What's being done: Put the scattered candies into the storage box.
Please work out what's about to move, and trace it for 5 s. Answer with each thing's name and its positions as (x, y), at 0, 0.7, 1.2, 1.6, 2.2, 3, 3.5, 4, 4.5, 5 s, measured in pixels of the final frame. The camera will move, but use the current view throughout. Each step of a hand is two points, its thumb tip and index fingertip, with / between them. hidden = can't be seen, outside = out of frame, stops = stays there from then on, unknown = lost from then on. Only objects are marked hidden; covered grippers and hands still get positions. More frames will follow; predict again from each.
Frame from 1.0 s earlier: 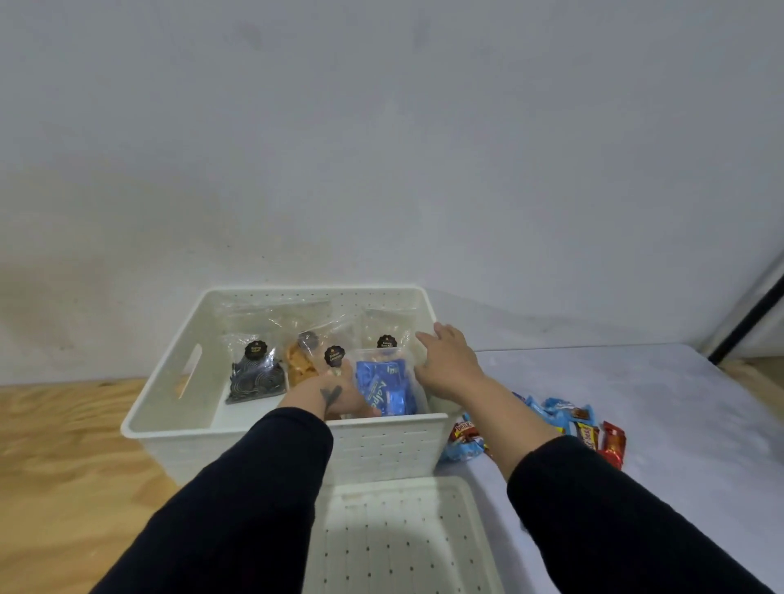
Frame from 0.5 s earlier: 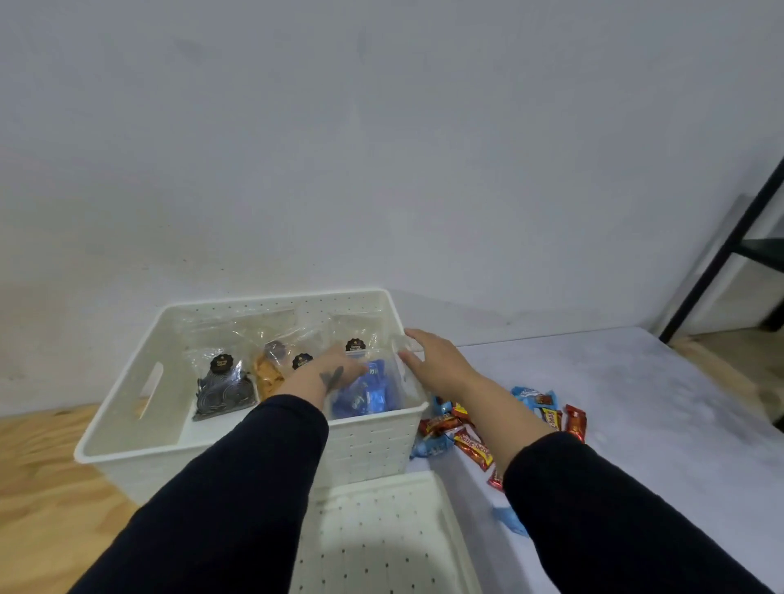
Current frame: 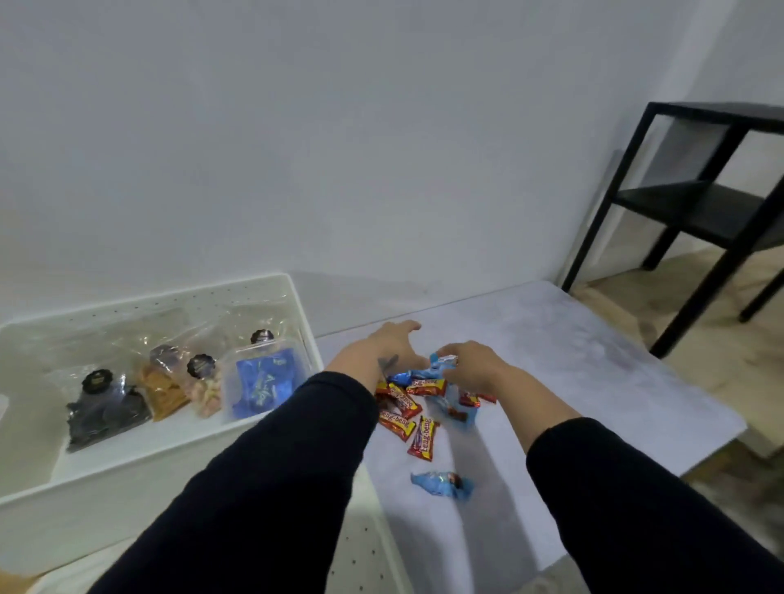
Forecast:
bunch of dark blue and red candies: (394, 382) (385, 378) (391, 376) (366, 288) (94, 374) hidden hidden hidden hidden hidden
bunch of light blue and red candies: (446, 385) (441, 361) (452, 372) (425, 293) (144, 376) hidden hidden hidden hidden hidden
small bunch of red and blue candies: (359, 417) (359, 417) (359, 417) (359, 417) (359, 417) (359, 417) (359, 417) (379, 409) (395, 399) (404, 366)
small bunch of red-yellow and blue candies: (421, 443) (421, 443) (421, 443) (421, 443) (421, 443) (421, 443) (421, 443) (416, 441) (428, 419) (453, 367)
left hand: (432, 362)/(418, 321) (413, 380)/(408, 351) (411, 375)/(409, 356) (387, 292)/(383, 268) (101, 391)/(96, 355) (200, 358)/(198, 329) (408, 390)/(410, 369) (384, 424)/(384, 400) (401, 400)/(402, 388) (411, 372)/(413, 354)
right hand: (444, 370)/(437, 353) (438, 378)/(432, 355) (462, 375)/(447, 365) (437, 298)/(419, 278) (179, 364)/(158, 343) (242, 353)/(230, 332) (426, 410)/(416, 383) (401, 467)/(413, 430) (433, 418)/(437, 415) (460, 375)/(463, 356)

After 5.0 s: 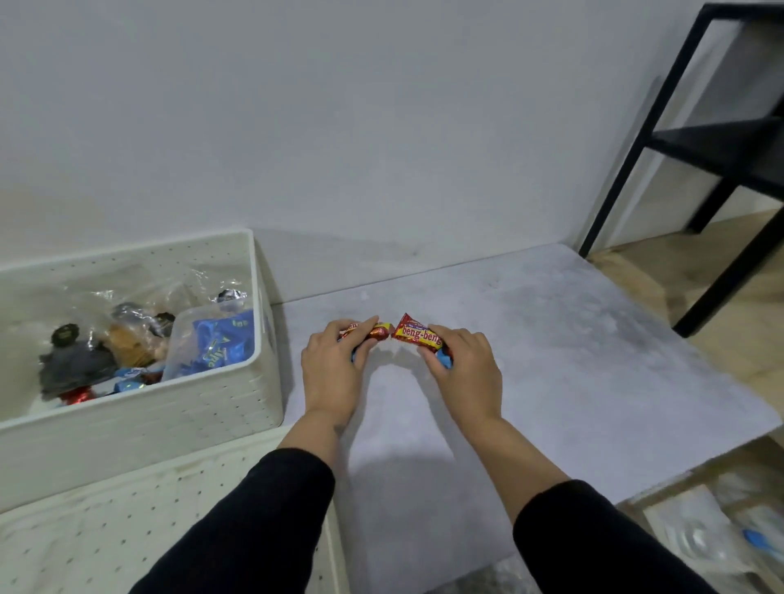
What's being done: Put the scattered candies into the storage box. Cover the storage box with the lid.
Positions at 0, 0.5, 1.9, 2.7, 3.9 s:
white perforated lid: (135, 539) (135, 539) (135, 539) (241, 533) (187, 319)
small bunch of red and blue candies: (364, 333) (142, 297) hidden hidden hidden
small bunch of red-yellow and blue candies: (421, 337) (246, 265) hidden hidden hidden
left hand: (370, 340)/(374, 321) (144, 310)/(143, 277) outside outside outside
right hand: (422, 346)/(429, 324) (239, 283)/(249, 250) (70, 503)/(107, 458) outside/(286, 544) (162, 298)/(213, 272)

